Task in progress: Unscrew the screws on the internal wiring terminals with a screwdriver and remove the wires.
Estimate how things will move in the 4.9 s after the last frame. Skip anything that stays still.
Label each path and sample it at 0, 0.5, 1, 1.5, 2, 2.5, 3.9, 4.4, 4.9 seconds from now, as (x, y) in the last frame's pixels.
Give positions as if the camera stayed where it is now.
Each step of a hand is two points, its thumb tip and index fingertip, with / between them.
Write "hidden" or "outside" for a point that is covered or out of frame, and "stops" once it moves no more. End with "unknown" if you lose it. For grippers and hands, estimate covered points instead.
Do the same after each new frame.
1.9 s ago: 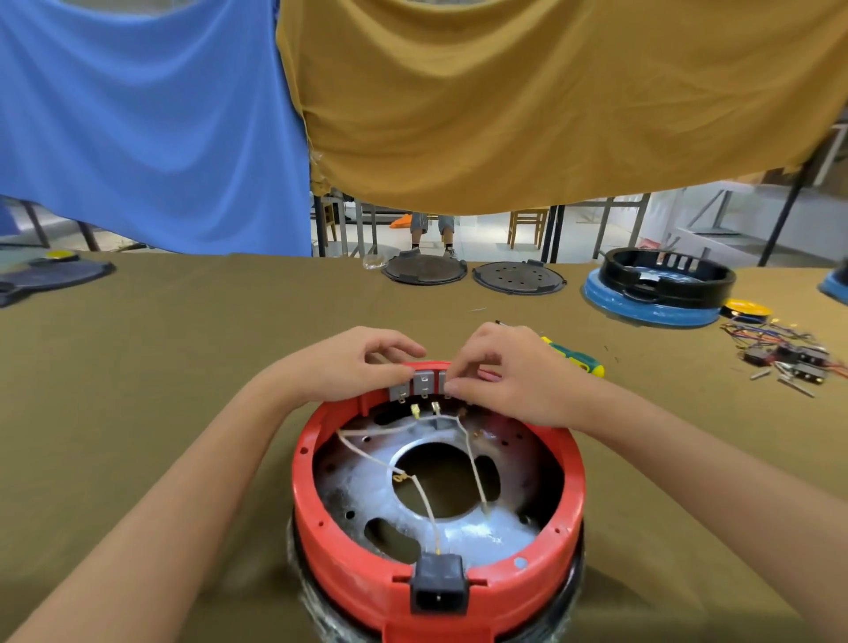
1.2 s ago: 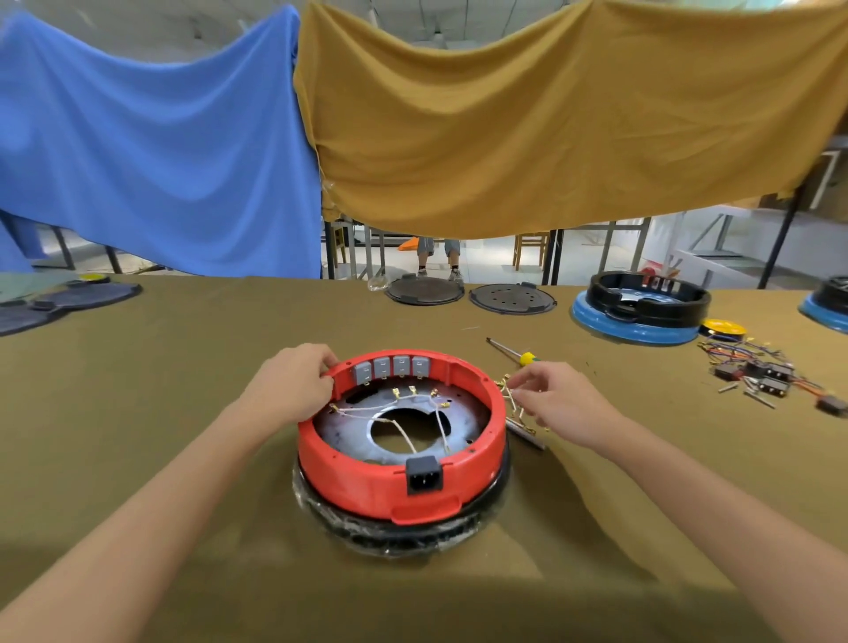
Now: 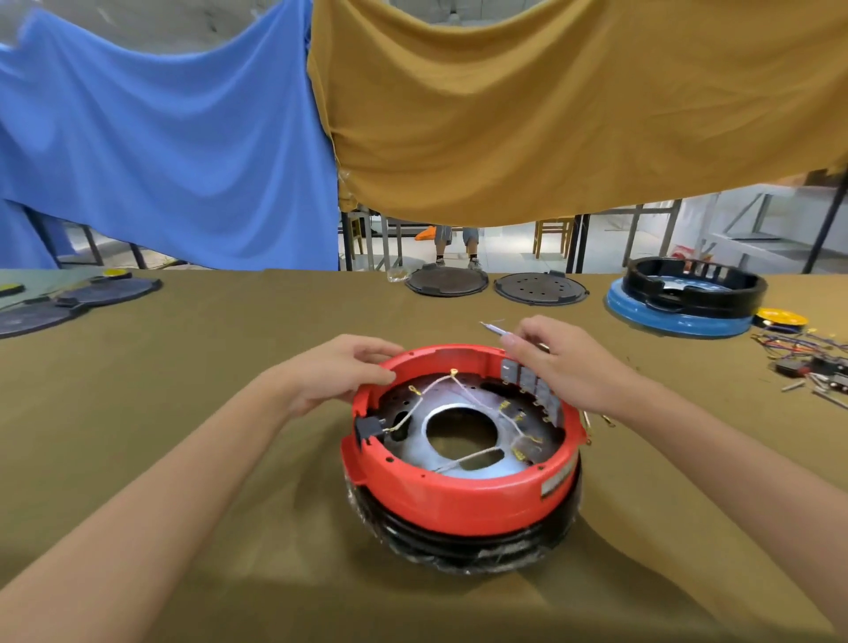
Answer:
red round casing with black base: (461, 451) (482, 463) (485, 467) (504, 464) (502, 470) (508, 478) stops
slim silver screwdriver: (510, 335) (522, 329) (475, 329) (480, 355) (494, 368) (479, 376) (486, 369) (478, 370) (475, 360)
left hand: (390, 381)/(410, 362) (396, 386)/(414, 377) (399, 384)/(421, 365) (424, 390)/(450, 361) (435, 387)/(458, 365) (431, 390)/(456, 369) (453, 387)/(455, 371) stops
right hand: (501, 333)/(518, 359) (510, 352)/(534, 356) (470, 334)/(492, 352) (475, 352)/(463, 351) (482, 374)/(476, 379) (472, 380)/(471, 384) (477, 365)/(463, 373) (467, 367)/(459, 377) (462, 363)/(461, 378)

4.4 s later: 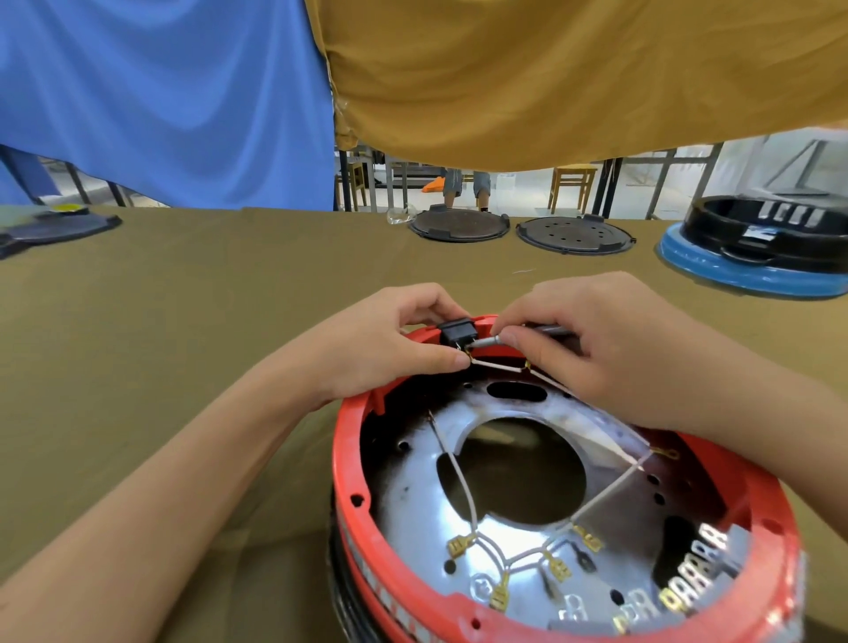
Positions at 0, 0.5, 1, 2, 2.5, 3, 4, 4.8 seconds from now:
slim silver screwdriver: (519, 335) (518, 319) (517, 318) (515, 303) (497, 314) (512, 298) (502, 291) (495, 283)
right hand: (500, 331)/(483, 345) (493, 324)/(487, 347) (487, 321)/(468, 337) (480, 301)/(481, 323) (456, 320)/(472, 339) (475, 305)/(481, 318) (465, 304)/(486, 298) (466, 271)/(481, 281)

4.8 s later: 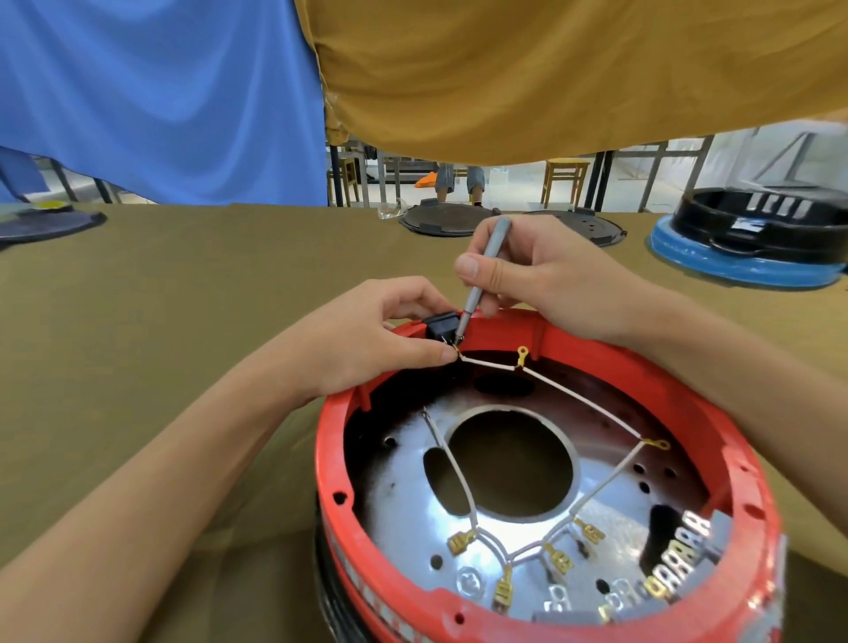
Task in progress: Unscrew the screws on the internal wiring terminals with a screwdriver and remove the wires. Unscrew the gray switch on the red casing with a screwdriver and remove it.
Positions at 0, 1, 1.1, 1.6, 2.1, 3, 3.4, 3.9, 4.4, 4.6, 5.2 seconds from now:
red round casing with black base: (539, 483) (532, 479) (531, 475) (518, 493) (518, 493) (518, 493) (518, 493) (507, 469) (499, 470) (502, 484) (481, 476)
white wire harness with brass terminals: (627, 459) (633, 458) (630, 455) (650, 395) (690, 306) (595, 220) (600, 216) (564, 292) stops
slim silver screwdriver: (482, 276) (487, 265) (498, 256) (641, 229) (746, 168) (705, 201) (706, 210) (713, 277) (629, 338) (640, 344) (635, 364)
left hand: (459, 352)/(462, 324) (472, 383)/(491, 362) (474, 383)/(484, 374) (465, 337)/(459, 342) (440, 324)/(429, 323) (472, 143)/(516, 165) (481, 157)/(480, 165) (475, 317)/(498, 319) (438, 318)/(457, 313) (434, 326)/(455, 310) (402, 314)/(418, 310)
right hand: (453, 264)/(469, 274) (460, 251)/(465, 275) (469, 234)/(477, 257) (578, 253)/(599, 270) (622, 243)/(693, 201) (594, 235)/(666, 203) (626, 228)/(669, 205) (661, 270)/(676, 286) (592, 332)/(576, 326) (585, 339)/(572, 332) (585, 358)/(555, 356)

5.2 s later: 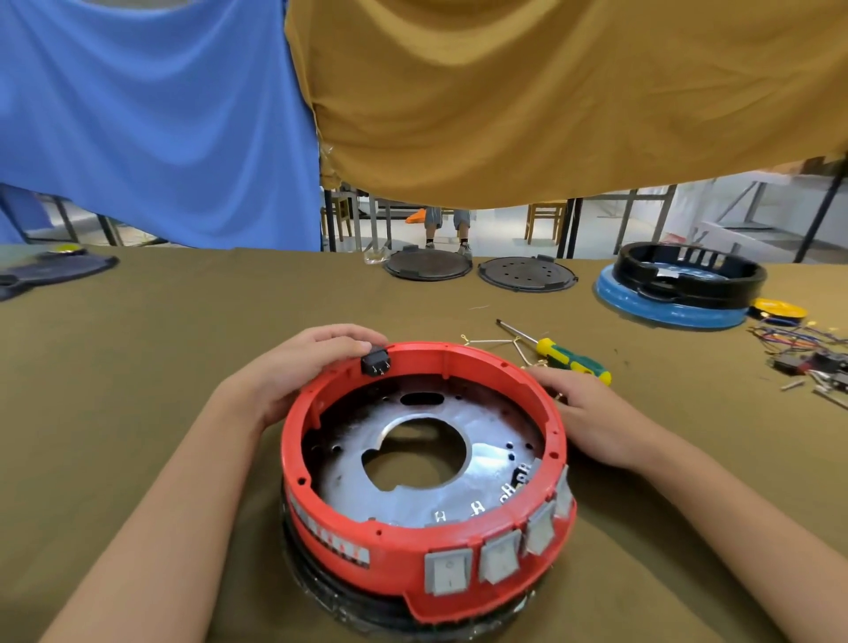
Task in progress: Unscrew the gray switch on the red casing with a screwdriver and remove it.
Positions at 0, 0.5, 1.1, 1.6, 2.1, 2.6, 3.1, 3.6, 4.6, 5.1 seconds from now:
red round casing with black base: (427, 477) (437, 485) (441, 476) (443, 478) (447, 480) (451, 482) (453, 478) (437, 473) (399, 455) (394, 427)
black power socket: (375, 361) (375, 361) (394, 359) (394, 356) (395, 360) (400, 330) (404, 320) (534, 319) hidden hidden
left hand: (373, 354)/(387, 350) (389, 373)/(399, 359) (380, 385)/(429, 363) (376, 393)/(428, 369) (382, 386)/(427, 372) (386, 388)/(428, 369) (387, 376)/(420, 359) (379, 377)/(417, 363) (353, 359)/(364, 343) (400, 404)/(380, 395)
right hand: (514, 388)/(493, 387) (446, 353)/(436, 329) (384, 373)/(402, 360) (381, 366)/(404, 357) (388, 372)/(404, 360) (393, 346)/(402, 333) (412, 307)/(395, 308) (539, 310)/(529, 309) (497, 334)/(478, 336) (457, 353)/(475, 400)

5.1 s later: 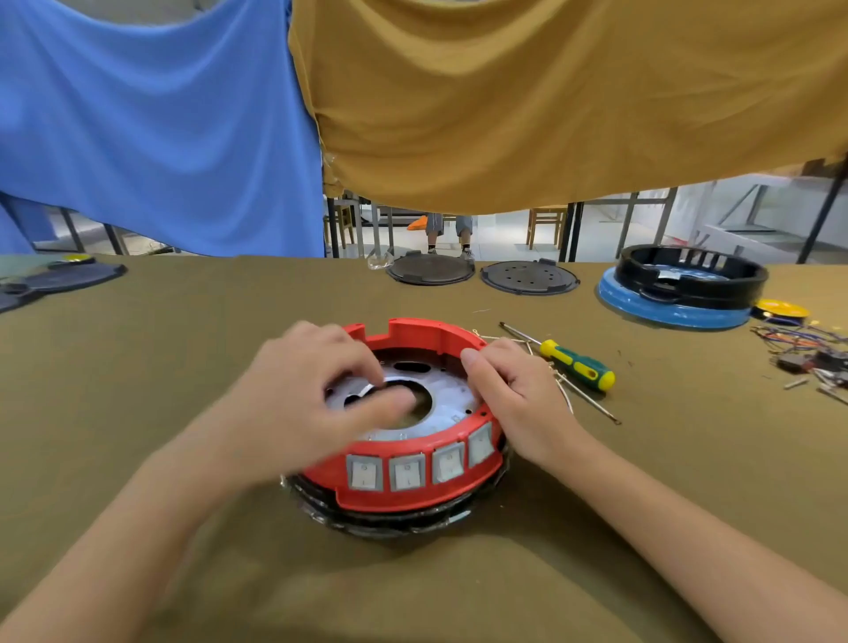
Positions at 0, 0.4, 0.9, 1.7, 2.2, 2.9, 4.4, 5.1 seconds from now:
red round casing with black base: (401, 424) (379, 418) (379, 402) (385, 385) stops
slim silver screwdriver: hidden (526, 411) (527, 375) (493, 354) (495, 350) (484, 340) (475, 336) (472, 345)
left hand: (407, 401)/(387, 394) (427, 457)/(408, 433) (424, 439)/(414, 399) (446, 411)/(427, 400) (452, 405)/(412, 409) (454, 407)/(419, 405) (456, 404)/(425, 402) (457, 403)/(428, 399)
right hand: (462, 353)/(480, 399) (562, 378)/(563, 385) (539, 384)/(549, 395) (505, 333)/(488, 349) (498, 328)/(493, 343) (476, 318)/(480, 334) (467, 312)/(470, 333) (459, 317)/(462, 340)

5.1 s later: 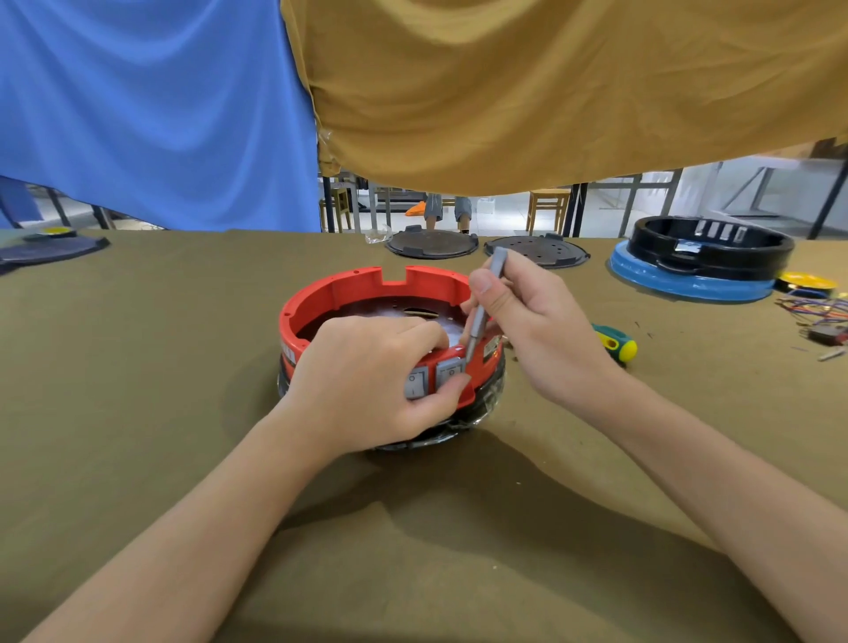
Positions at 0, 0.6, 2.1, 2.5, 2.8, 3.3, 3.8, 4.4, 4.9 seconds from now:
slim silver screwdriver: (485, 304) (491, 310) (483, 307) (488, 299) (478, 293) (443, 310) (443, 317) (442, 313) (427, 316)
left hand: (469, 368)/(434, 366) (470, 372)/(442, 363) (476, 373)/(447, 359) (475, 373)/(449, 347) (474, 388)/(411, 380) (473, 383)/(401, 383) (472, 384)/(411, 378) (480, 390)/(421, 382) (481, 390)/(438, 373)
right hand: (471, 270)/(474, 299) (488, 279)/(479, 300) (475, 270)/(471, 306) (486, 260)/(476, 293) (483, 263)/(470, 289) (422, 276)/(435, 309) (422, 299)/(431, 320) (418, 288)/(437, 320) (397, 292)/(428, 325)

